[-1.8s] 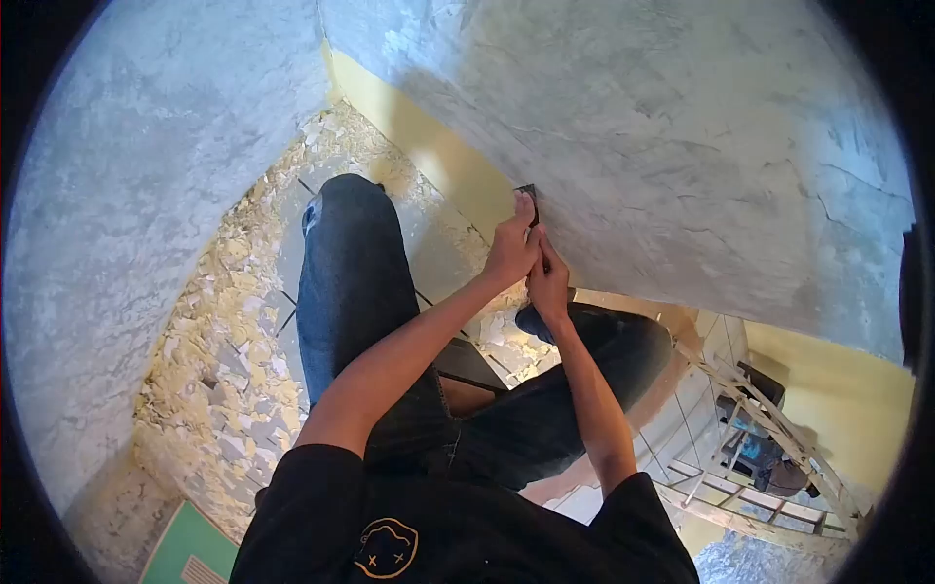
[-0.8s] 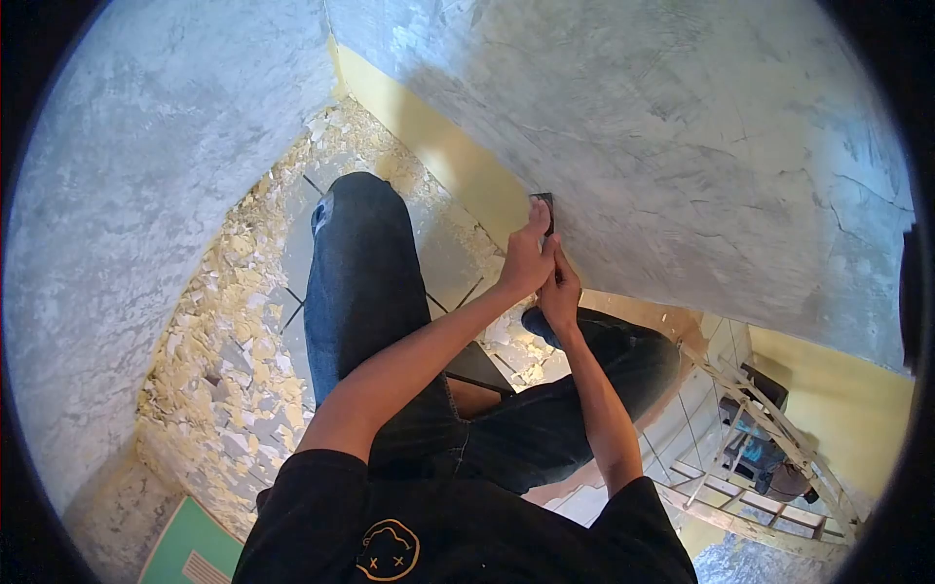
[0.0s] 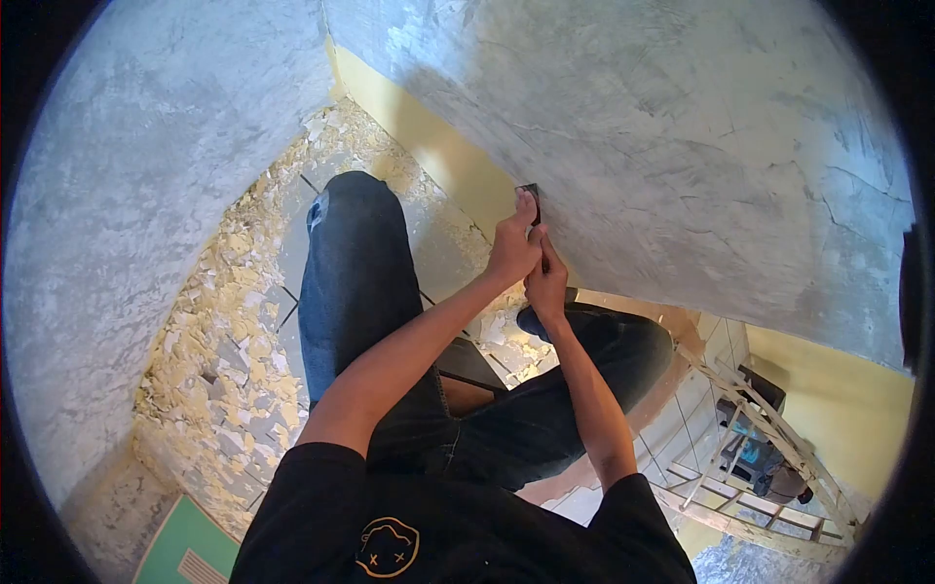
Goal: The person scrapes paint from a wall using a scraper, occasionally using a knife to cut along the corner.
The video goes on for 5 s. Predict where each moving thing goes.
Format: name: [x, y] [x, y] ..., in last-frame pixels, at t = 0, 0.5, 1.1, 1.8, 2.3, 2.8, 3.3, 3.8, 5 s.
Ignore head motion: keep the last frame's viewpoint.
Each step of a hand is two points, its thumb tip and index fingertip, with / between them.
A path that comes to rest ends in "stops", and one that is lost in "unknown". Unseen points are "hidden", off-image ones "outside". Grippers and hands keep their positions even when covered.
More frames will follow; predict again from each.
paint scraper with dark handle: [536, 225] [537, 224] [517, 206] [537, 224] [537, 223] [533, 218] [542, 232] [537, 225] [534, 224]
left hand: [543, 229]/[531, 196] [541, 225]/[526, 189] [526, 209]/[512, 185] [542, 228]/[531, 193] [540, 228]/[530, 194] [534, 215]/[523, 183] [548, 235]/[538, 203] [540, 229]/[529, 194] [537, 223]/[526, 186]
right hand: [534, 247]/[540, 228] [534, 245]/[539, 226] [520, 230]/[525, 206] [534, 248]/[540, 228] [533, 246]/[538, 228] [533, 240]/[539, 217] [538, 254]/[544, 233] [533, 250]/[540, 227] [532, 248]/[539, 225]

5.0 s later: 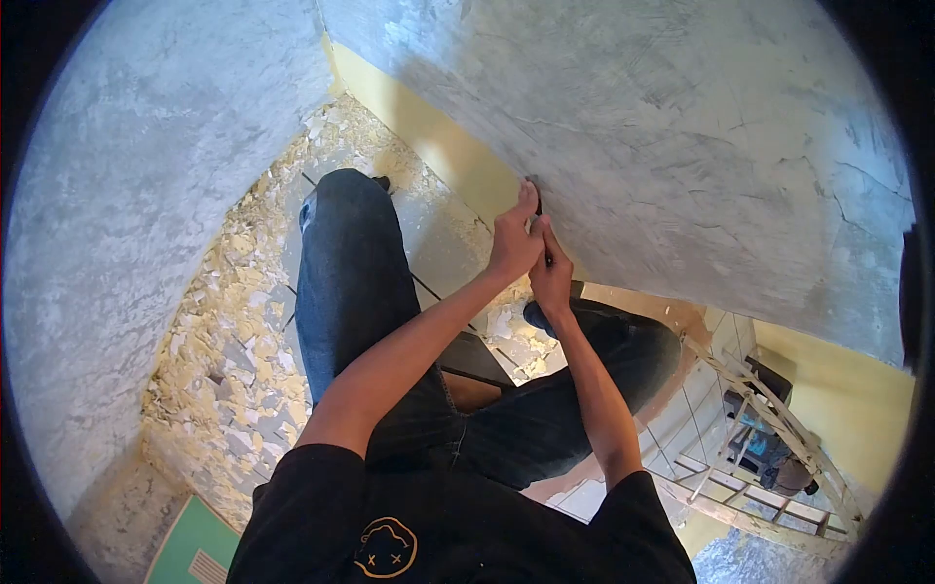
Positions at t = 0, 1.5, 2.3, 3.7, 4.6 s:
paint scraper with dark handle: [539, 218] [525, 199] [531, 210] [534, 230] [540, 245]
left hand: [542, 217]/[530, 180] [527, 195]/[518, 163] [536, 207]/[522, 169] [528, 189]/[543, 210] [534, 197]/[550, 224]
right hand: [537, 242]/[544, 219] [525, 218]/[533, 193] [530, 235]/[537, 213] [542, 225]/[519, 243] [548, 233]/[529, 263]

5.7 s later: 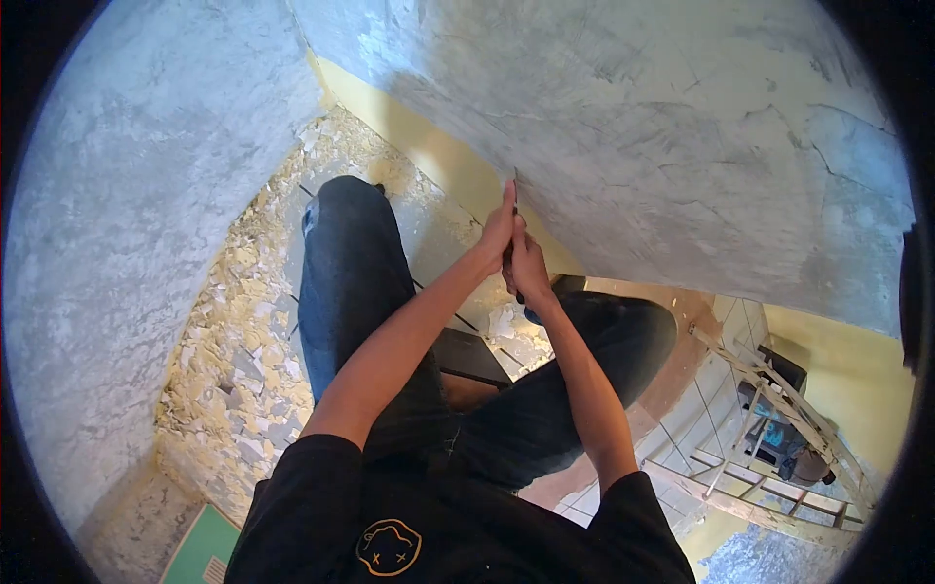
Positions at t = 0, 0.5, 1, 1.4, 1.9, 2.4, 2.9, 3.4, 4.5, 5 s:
paint scraper with dark handle: [514, 232] [511, 230] [502, 221] [507, 223] [492, 211] [505, 223] [505, 225] [507, 227] [481, 197] [508, 222]
left hand: [507, 183]/[524, 218] [505, 182]/[517, 216] [493, 172]/[507, 207] [498, 173]/[520, 207] [481, 162]/[498, 196] [497, 171]/[514, 202] [495, 173]/[512, 208] [499, 177]/[514, 210] [468, 155]/[493, 183] [503, 188]/[518, 209]
right hand: [522, 219]/[504, 250] [516, 217]/[498, 248] [507, 204]/[490, 236] [516, 205]/[500, 239] [497, 194]/[485, 226] [513, 204]/[504, 240] [510, 210]/[495, 238] [511, 212]/[495, 247] [485, 179]/[480, 215] [514, 206]/[501, 247]

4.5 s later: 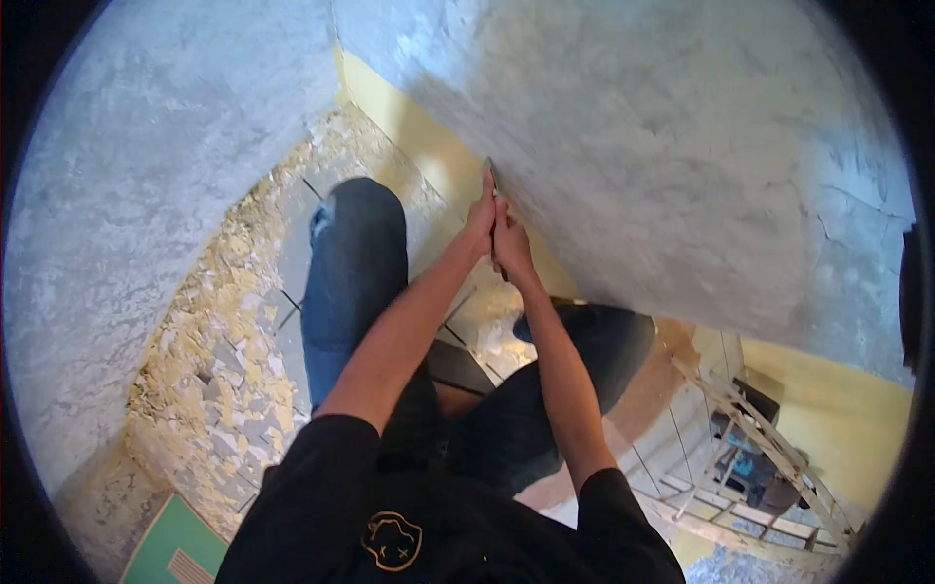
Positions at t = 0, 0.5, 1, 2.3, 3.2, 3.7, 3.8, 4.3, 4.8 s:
paint scraper with dark handle: [494, 216] [518, 243] [512, 238] [511, 241] [501, 229] [498, 227] [494, 223] [504, 246] [497, 238]
left hand: [486, 174]/[506, 203] [518, 210]/[528, 232] [514, 195]/[517, 225] [510, 196]/[511, 223] [506, 200]/[505, 223] [499, 191]/[503, 214] [490, 183]/[496, 208] [504, 208]/[512, 233] [495, 201]/[508, 222]
right hand: [502, 200]/[489, 233] [527, 229]/[508, 267] [518, 217]/[499, 254] [517, 223]/[500, 259] [508, 208]/[493, 242] [508, 208]/[494, 241] [501, 204]/[489, 242] [512, 230]/[501, 266] [505, 218]/[494, 258]

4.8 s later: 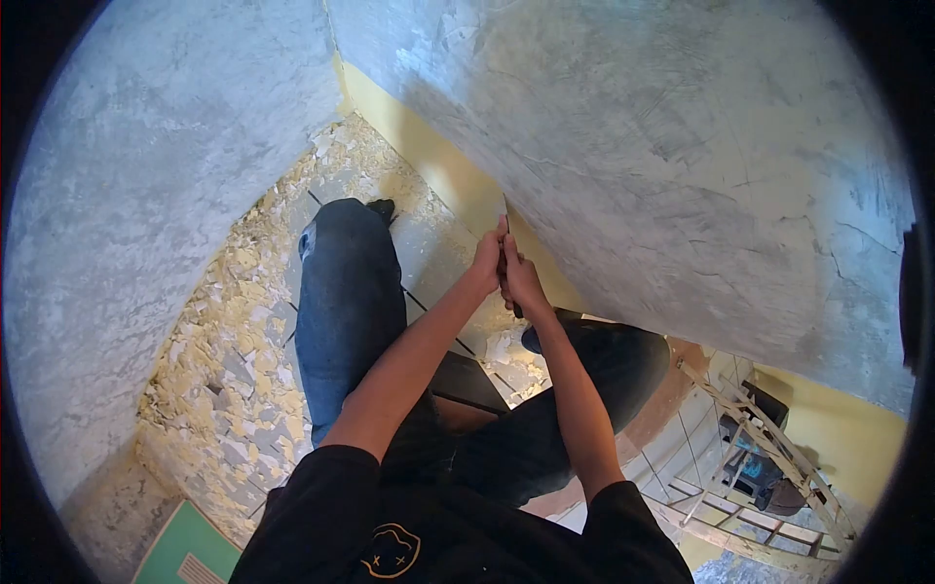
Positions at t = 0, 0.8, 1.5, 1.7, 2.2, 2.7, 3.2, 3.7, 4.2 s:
left hand: [501, 215]/[516, 237] [500, 210]/[513, 231] [492, 203]/[503, 225] [504, 217]/[514, 240] [500, 214]/[508, 235] [493, 205]/[505, 226] [508, 211]/[510, 238] [491, 200]/[506, 217] [497, 207]/[510, 226]

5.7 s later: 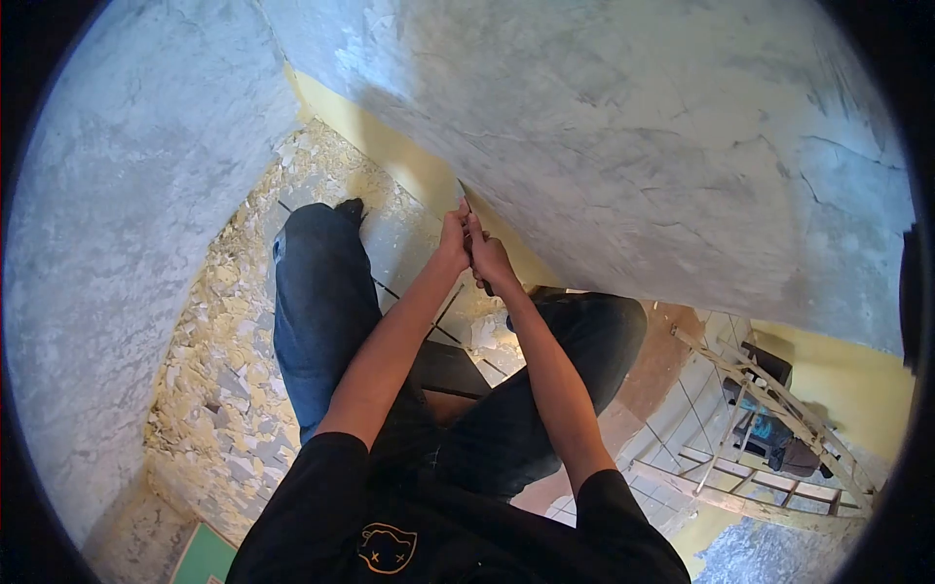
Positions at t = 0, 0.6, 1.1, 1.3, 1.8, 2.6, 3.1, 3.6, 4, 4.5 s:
paint scraper with dark handle: [469, 238] [455, 224] [470, 241] [452, 222] [467, 238] [458, 221] [464, 229] [463, 231] [457, 222] [453, 217]
left hand: [462, 198]/[474, 216] [445, 183]/[463, 200] [463, 197]/[474, 218] [445, 182]/[457, 202] [459, 195]/[470, 214] [451, 181]/[461, 203] [458, 187]/[467, 212] [456, 186]/[464, 211] [449, 181]/[459, 202] [442, 177]/[453, 199]
right hand: [473, 216]/[472, 256] [457, 200]/[462, 240] [474, 217]/[469, 263] [457, 201]/[459, 239] [469, 216]/[467, 254] [463, 198]/[459, 241] [467, 207]/[463, 246] [465, 207]/[464, 246] [459, 200]/[459, 237] [457, 198]/[454, 235]

